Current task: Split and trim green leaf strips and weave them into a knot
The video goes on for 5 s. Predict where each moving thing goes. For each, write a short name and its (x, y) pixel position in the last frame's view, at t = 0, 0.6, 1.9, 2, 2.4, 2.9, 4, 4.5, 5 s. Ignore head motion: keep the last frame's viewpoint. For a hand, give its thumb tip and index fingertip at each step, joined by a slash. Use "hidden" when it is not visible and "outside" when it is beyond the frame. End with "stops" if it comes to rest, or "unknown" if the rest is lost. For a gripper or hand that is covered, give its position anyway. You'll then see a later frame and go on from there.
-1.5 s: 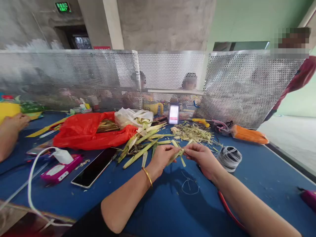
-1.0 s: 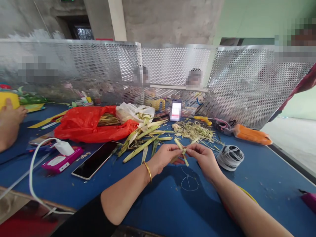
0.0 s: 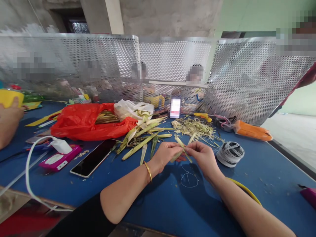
woven green leaf knot: (184, 149) (180, 147) (191, 149) (190, 150) (188, 150) (186, 152) stops
left hand: (185, 150)/(188, 151) (182, 145)/(182, 148) (194, 155)/(193, 150) (193, 153)/(191, 150) (192, 152)/(190, 150) (190, 152)/(186, 152) (189, 152)/(186, 150) (189, 153)/(186, 152) (187, 152)/(187, 154)
right hand: (185, 149)/(187, 151) (190, 149)/(186, 146) (191, 144)/(195, 150) (190, 146)/(195, 152) (189, 147)/(194, 154) (188, 148)/(192, 153) (188, 148)/(190, 153) (188, 150)/(187, 153) (189, 150)/(188, 154)

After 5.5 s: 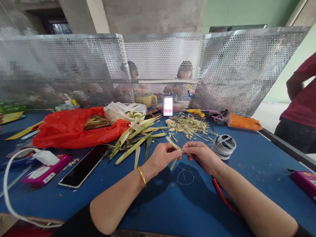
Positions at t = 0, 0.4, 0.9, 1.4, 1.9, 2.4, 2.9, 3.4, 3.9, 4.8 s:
woven green leaf knot: (179, 151) (175, 150) (178, 151) (178, 150) (171, 147) (177, 157) (180, 159) (175, 154) (180, 158) (183, 160)
short piece of thin gray thread: (185, 176) (185, 176) (185, 176) (185, 176) (184, 177) (185, 158) (185, 160) (186, 151) (184, 157) hidden
left hand: (183, 152)/(183, 155) (178, 150)/(179, 152) (182, 152)/(182, 154) (178, 152)/(179, 155) (175, 146)/(174, 149) (182, 155)/(183, 156) (183, 157)/(184, 158) (179, 150)/(179, 152) (184, 155)/(186, 155) (187, 162)/(186, 165)
right hand: (182, 149)/(183, 154) (183, 148)/(175, 148) (185, 148)/(182, 153) (183, 145)/(184, 149) (189, 171)/(189, 173) (185, 151)/(191, 156) (182, 153)/(186, 158) (191, 148)/(193, 154) (186, 151)/(188, 158) (181, 152)/(186, 155)

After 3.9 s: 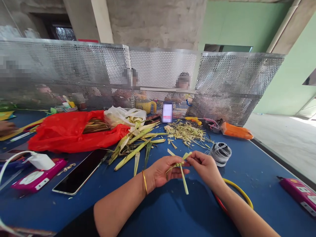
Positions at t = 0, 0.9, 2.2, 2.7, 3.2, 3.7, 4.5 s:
woven green leaf knot: (180, 163) (183, 165) (175, 154) (175, 159) (180, 155) (181, 167) (180, 165)
left hand: (184, 161)/(185, 161) (187, 167)/(186, 170) (178, 155)/(179, 155) (181, 162)/(180, 164) (181, 157)/(181, 154) (182, 172)/(184, 176) (181, 169)/(184, 171)
right hand: (186, 157)/(187, 163) (182, 158)/(186, 161) (182, 162)/(181, 167) (183, 164)/(183, 171) (181, 160)/(186, 165) (186, 156)/(190, 164) (185, 158)/(187, 164)

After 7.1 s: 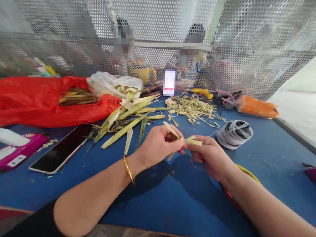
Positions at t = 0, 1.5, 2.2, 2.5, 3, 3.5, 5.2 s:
woven green leaf knot: (183, 140) (184, 149) (179, 138) (172, 132) (175, 137) (177, 141) (167, 133)
scissors with red and yellow handles: (230, 180) (230, 180) (230, 180) (230, 180) (230, 180) (230, 180) (223, 169)
short piece of thin gray thread: hidden (187, 148) (184, 140) (183, 137) hidden hidden hidden
left hand: (185, 143)/(183, 142) (185, 153)/(187, 153) (181, 141)/(185, 140) (178, 132)/(179, 133) (181, 137)/(181, 135) (183, 142)/(183, 141) (172, 133)/(172, 137)
right hand: (184, 144)/(186, 149) (187, 141)/(189, 148) (181, 146)/(180, 148) (187, 142)/(189, 148) (182, 146)/(177, 139) (183, 142)/(185, 148) (234, 183)/(223, 162)

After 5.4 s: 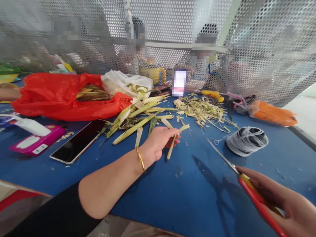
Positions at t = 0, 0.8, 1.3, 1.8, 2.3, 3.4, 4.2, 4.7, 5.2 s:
woven green leaf knot: (175, 132) (176, 130) (176, 132) (179, 129) (182, 136) (179, 123) (174, 122) stops
scissors with red and yellow handles: (241, 176) (200, 151) (202, 153) (217, 137) (214, 148) (217, 143) (209, 151) stops
left hand: (180, 131)/(180, 135) (179, 129)/(181, 131) (180, 131)/(183, 133) (186, 127)/(185, 131) (189, 131)/(191, 135) (183, 123)/(181, 122) (174, 120)/(174, 119) (176, 122)/(177, 120) (176, 122)/(177, 119)
right hand: (242, 193)/(235, 169) (195, 160)/(195, 149) (196, 163)/(195, 151) (215, 142)/(209, 135) (210, 162)/(205, 140) (223, 155)/(206, 137) (204, 163)/(199, 146) (204, 160)/(199, 147) (204, 161)/(199, 149)

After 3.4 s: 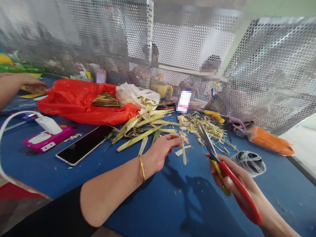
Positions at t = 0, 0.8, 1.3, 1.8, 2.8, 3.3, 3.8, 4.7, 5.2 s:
scissors with red and yellow handles: (218, 163) (209, 170) (209, 169) (209, 170) (197, 176) (196, 179) stops
left hand: (186, 139)/(184, 138) (178, 136)/(178, 135) (180, 138)/(180, 136) (180, 138)/(181, 136) (175, 134)/(180, 137) (190, 144)/(187, 137) (192, 147)/(185, 153) (176, 132)/(175, 134) (170, 126)/(170, 124)
right hand: (223, 176)/(207, 157) (204, 182)/(199, 165) (204, 180)/(199, 165) (204, 180)/(199, 167) (201, 182)/(198, 170) (185, 155)/(182, 155) (185, 155)/(186, 165) (209, 133)/(203, 136) (220, 198)/(199, 172)

